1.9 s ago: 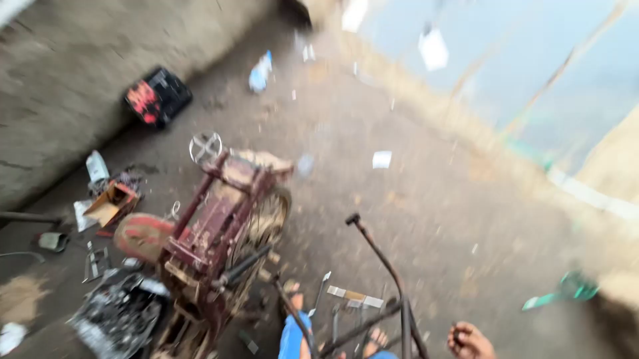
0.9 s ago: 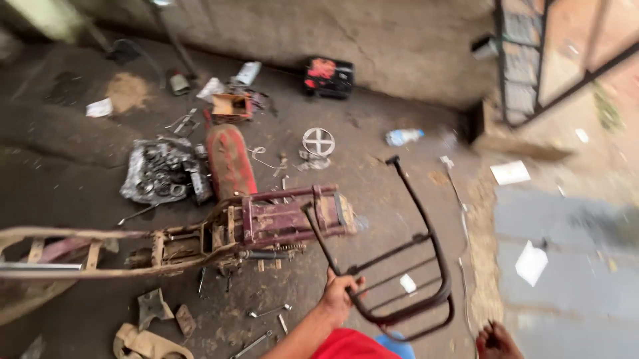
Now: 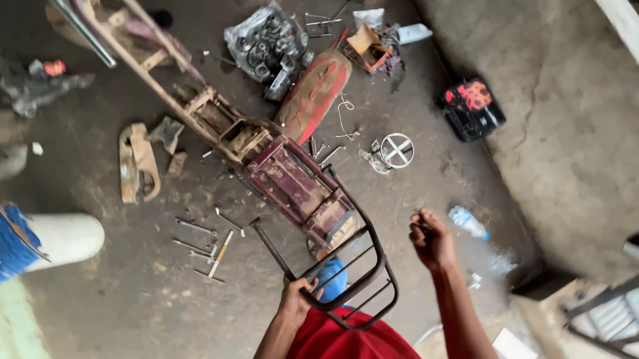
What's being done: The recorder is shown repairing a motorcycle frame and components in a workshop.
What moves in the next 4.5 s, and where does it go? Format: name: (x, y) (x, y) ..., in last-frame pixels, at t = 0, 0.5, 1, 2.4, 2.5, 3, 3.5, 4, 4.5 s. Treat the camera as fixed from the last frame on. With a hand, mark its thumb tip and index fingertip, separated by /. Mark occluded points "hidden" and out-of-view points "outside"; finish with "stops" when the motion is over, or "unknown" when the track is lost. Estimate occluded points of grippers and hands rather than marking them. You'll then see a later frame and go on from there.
dark metal luggage rack: (341, 269) (347, 238) (357, 226) (360, 234) (360, 232) (360, 232) (358, 229) stops
long dark bolt: (416, 211) (381, 174) hidden (342, 158) (341, 158) (337, 155) stops
left hand: (309, 285)/(300, 270) (325, 255)/(307, 245) (334, 248)/(316, 241) (344, 246)/(322, 241) (344, 244)/(321, 239) (344, 243)/(321, 240) (341, 241)/(319, 238) stops
right hand: (427, 215)/(423, 213) (387, 177)/(382, 174) (360, 181)/(363, 192) (344, 154)/(344, 153) (344, 152)/(343, 152) (341, 150)/(342, 151) (336, 152)/(336, 152) stops

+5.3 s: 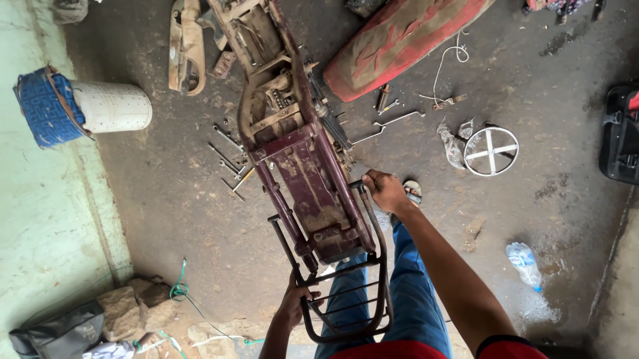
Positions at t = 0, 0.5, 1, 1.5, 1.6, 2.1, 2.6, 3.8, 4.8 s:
dark metal luggage rack: (339, 281) (341, 282) (337, 277) (350, 296) (339, 295) (321, 296) (318, 296) (329, 294) (360, 312)
left hand: (309, 296)/(297, 265) (307, 296)/(293, 265) (303, 289)/(288, 257) (315, 300)/(303, 271) (307, 299)/(293, 272) (288, 303)/(276, 272) (294, 299)/(279, 277) (309, 310)/(310, 293) (322, 326)/(340, 323)
right hand: (363, 176)/(366, 179) (361, 174)/(365, 183) (364, 172)/(364, 170) (361, 187)/(366, 196) (356, 185)/(360, 197) (361, 178)/(365, 193) (239, 225)/(226, 239) (309, 264)/(306, 259) (393, 299)/(393, 289)

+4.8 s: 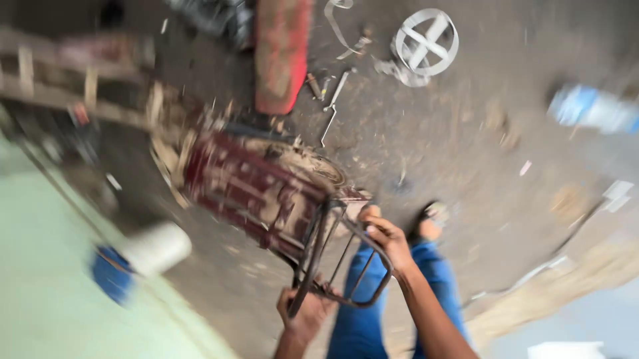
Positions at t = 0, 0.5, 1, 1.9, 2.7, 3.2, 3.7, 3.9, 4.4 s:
dark metal luggage rack: (337, 257) (326, 257) (316, 257) (325, 258) (318, 257) (323, 258) (328, 259) (330, 259) (332, 254)
right hand: (371, 227)/(369, 218) (344, 207)/(346, 203) (347, 208)/(350, 205) (340, 208)/(344, 203) (345, 198)/(349, 202) (346, 203)/(351, 198) (340, 210)/(342, 207) (362, 228)/(362, 220) (328, 255)/(324, 248)

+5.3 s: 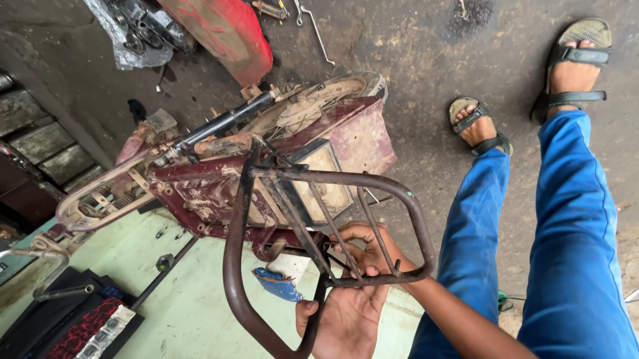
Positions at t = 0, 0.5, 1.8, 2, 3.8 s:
dark metal luggage rack: (318, 234) (317, 236) (327, 237) (331, 236) (256, 347)
left hand: (311, 300)/(358, 261) (310, 298)/(359, 258) (307, 299)/(357, 266) (308, 301)/(358, 271) outside/(376, 343)
right hand: (339, 250)/(333, 239) (363, 271)/(336, 241) (329, 245)/(342, 248) (328, 248)/(343, 247) (341, 327)/(341, 312)

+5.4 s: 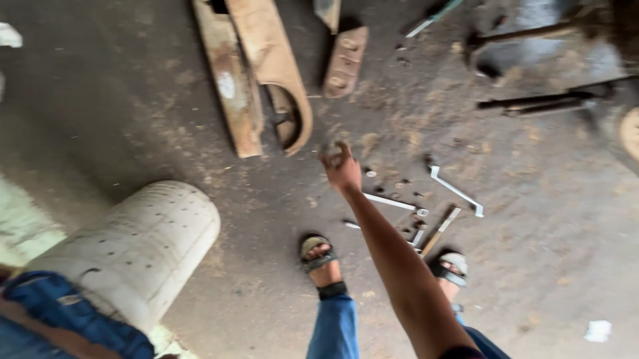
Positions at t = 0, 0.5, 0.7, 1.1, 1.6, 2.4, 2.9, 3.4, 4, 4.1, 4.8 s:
thin steel T-handle socket wrench: (380, 234) (380, 234) (380, 234) (380, 234) (380, 234) (380, 234) (380, 234) (404, 253) outside outside outside
right hand: (324, 156)/(339, 143) (254, 203)/(264, 178) (301, 228)/(300, 208) (421, 267)/(414, 256) (417, 258)/(426, 255) (430, 260)/(437, 264) (415, 248)/(413, 240) (403, 256)/(406, 252) outside outside outside

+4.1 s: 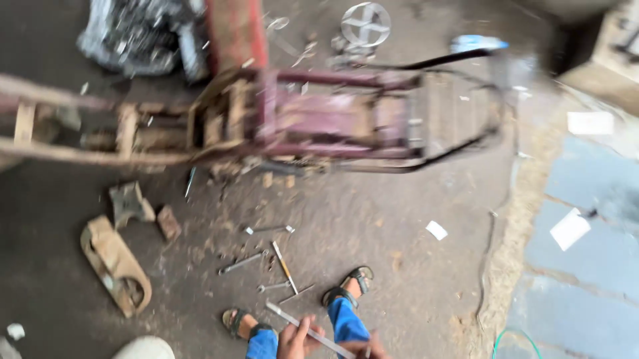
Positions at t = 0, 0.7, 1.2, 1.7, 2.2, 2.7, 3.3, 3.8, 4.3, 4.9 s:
thin steel T-handle socket wrench: (315, 334) (497, 215) (477, 185) (467, 186) (471, 174) (477, 168) (475, 174) (470, 182) (474, 179) (473, 177)
left hand: (308, 319)/(315, 317) (510, 192)/(507, 194) (491, 166)/(481, 163) (488, 169)/(471, 165) (494, 156)/(475, 152) (493, 154)/(475, 148) (494, 151)/(490, 147) (498, 153)/(491, 150) (492, 150)/(492, 149) (477, 150)/(498, 144)
right hand: (371, 334)/(342, 344) (563, 225)/(559, 216) (532, 171)/(530, 160) (542, 168)/(536, 154) (547, 150)/(542, 135) (557, 142)/(550, 127) (542, 144)/(530, 142) (523, 155)/(526, 173) (534, 155)/(534, 169) (535, 150)/(533, 164)

